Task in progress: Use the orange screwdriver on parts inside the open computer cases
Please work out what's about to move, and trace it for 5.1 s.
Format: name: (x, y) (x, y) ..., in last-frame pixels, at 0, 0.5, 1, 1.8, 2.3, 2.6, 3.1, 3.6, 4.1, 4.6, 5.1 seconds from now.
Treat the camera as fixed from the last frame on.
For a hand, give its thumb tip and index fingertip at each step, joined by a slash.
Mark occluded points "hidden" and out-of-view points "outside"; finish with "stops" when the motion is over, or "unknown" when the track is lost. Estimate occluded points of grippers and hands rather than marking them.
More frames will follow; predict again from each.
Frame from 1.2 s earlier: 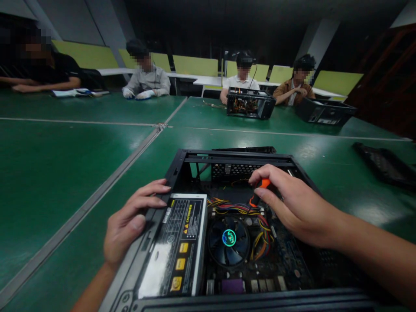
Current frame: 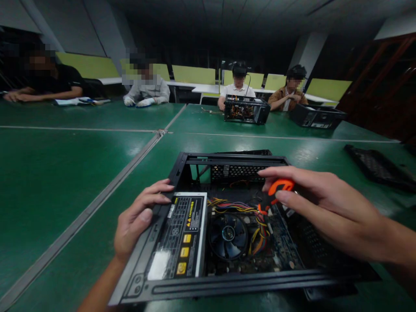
orange and black screwdriver: (269, 200) (260, 228) (259, 228) (249, 225) (217, 227) (215, 231) (212, 234) (220, 189) (216, 196) (215, 198) (241, 166)
open black computer case: (231, 227) (230, 223) (230, 224) (227, 224) (222, 223) (222, 223) (221, 223) (217, 227) (212, 228) (212, 228) (231, 238)
right hand: (275, 197)/(255, 179) (279, 233)/(250, 213) (276, 233)/(248, 214) (256, 233)/(233, 213) (219, 234)/(200, 218) (213, 240)/(197, 219) (211, 249)/(196, 231) (226, 189)/(209, 173) (222, 195)/(205, 180) (213, 201)/(202, 185) (250, 165)/(240, 152)

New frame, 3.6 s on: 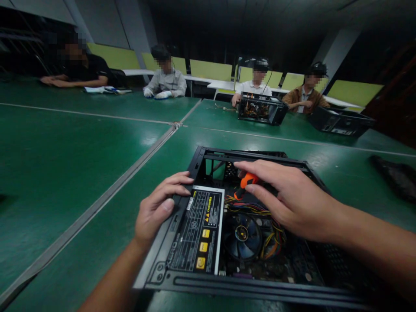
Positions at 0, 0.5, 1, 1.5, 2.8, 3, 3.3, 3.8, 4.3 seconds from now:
orange and black screwdriver: (243, 186) (238, 192) (236, 195) (272, 165) (214, 213) (252, 220) (315, 230) (281, 220) (272, 223)
open black computer case: (247, 225) (242, 226) (245, 226) (273, 244) (31, 238) (37, 190) (37, 178) (92, 194) (92, 194)
left hand: (175, 202)/(188, 198) (174, 203)/(188, 198) (174, 203)/(187, 198) (179, 203)/(189, 196) (168, 193)/(146, 206) (109, 181)/(99, 172) (162, 157)/(155, 145) (259, 226)/(257, 223) (255, 221)/(253, 223)
right hand: (250, 187)/(233, 168) (245, 192)/(227, 175) (235, 198)/(223, 179) (283, 164)/(272, 149) (190, 178)/(189, 173) (236, 191)/(232, 179) (310, 204)/(297, 198) (293, 209)/(280, 205) (277, 229)/(267, 216)

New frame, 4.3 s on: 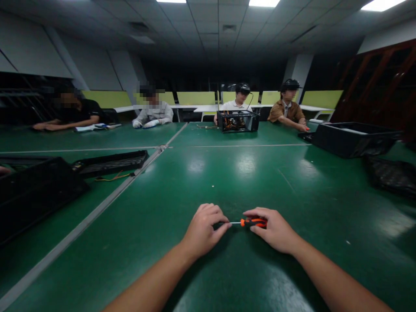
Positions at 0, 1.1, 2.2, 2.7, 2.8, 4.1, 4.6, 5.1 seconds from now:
orange and black screwdriver: (247, 223) (250, 227) (250, 224) (248, 225) (248, 225) hidden outside outside
open black computer case: hidden hidden hidden hidden hidden outside (324, 197) (241, 224)
left hand: (230, 224)/(229, 226) (228, 229)/(231, 231) (229, 231)/(230, 231) (230, 234)/(231, 234) (230, 234)/(231, 235) (327, 213)/(326, 200) (348, 216)/(316, 212) (241, 241)/(253, 213)

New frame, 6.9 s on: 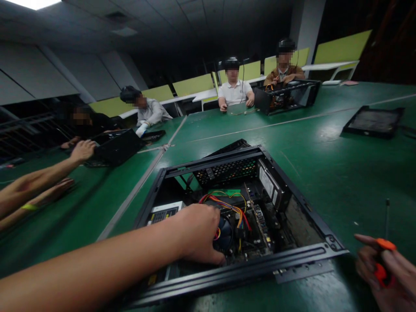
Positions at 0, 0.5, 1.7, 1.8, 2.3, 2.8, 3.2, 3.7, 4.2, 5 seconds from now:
orange and black screwdriver: (384, 253) hidden (215, 192) (214, 192) (207, 190) (209, 195) (209, 222) (210, 224) (203, 239) (170, 239)
open black computer case: (228, 227) (214, 230) (203, 227) (204, 226) (206, 227) (205, 229) (204, 230) (201, 230) (202, 230) (194, 236)
left hand: (225, 260)/(216, 223) (138, 211)/(153, 202) (128, 219)/(153, 214) (128, 219)/(153, 214) (128, 220)/(153, 214) (129, 222)/(154, 213) (130, 223)/(153, 211) (130, 223)/(153, 212) stops

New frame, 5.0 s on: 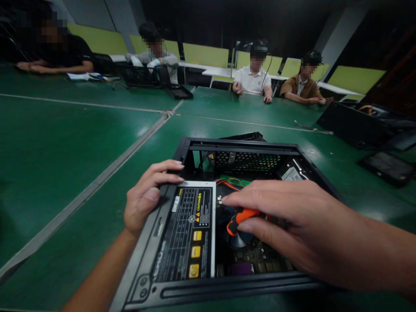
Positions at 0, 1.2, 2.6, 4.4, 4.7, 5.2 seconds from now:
orange and black screwdriver: (238, 221) (225, 227) (353, 120) hidden (276, 207) (251, 204)
open black computer case: (237, 221) (239, 220) (234, 209) (71, 147) stops
left hand: (158, 191)/(183, 185) (158, 192)/(181, 185) (202, 189)/(200, 189) (206, 150)/(203, 158) (244, 211)/(245, 205) (232, 203)/(235, 198)
right hand: (246, 229)/(222, 213) (227, 239)/(209, 218) (380, 116)/(384, 64) unknown

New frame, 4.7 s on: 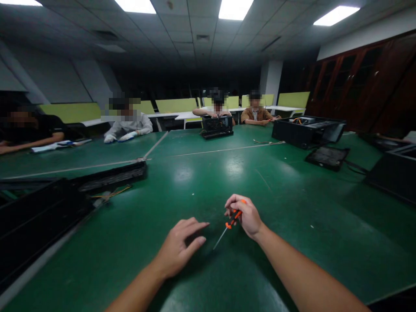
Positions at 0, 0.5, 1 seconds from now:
orange and black screwdriver: (231, 222) (213, 227) (214, 228)
left hand: (203, 236)/(208, 229) (193, 232)/(198, 226) (197, 239)/(200, 242)
right hand: (232, 206)/(227, 209) (216, 234)/(209, 229) (217, 232)/(210, 225)

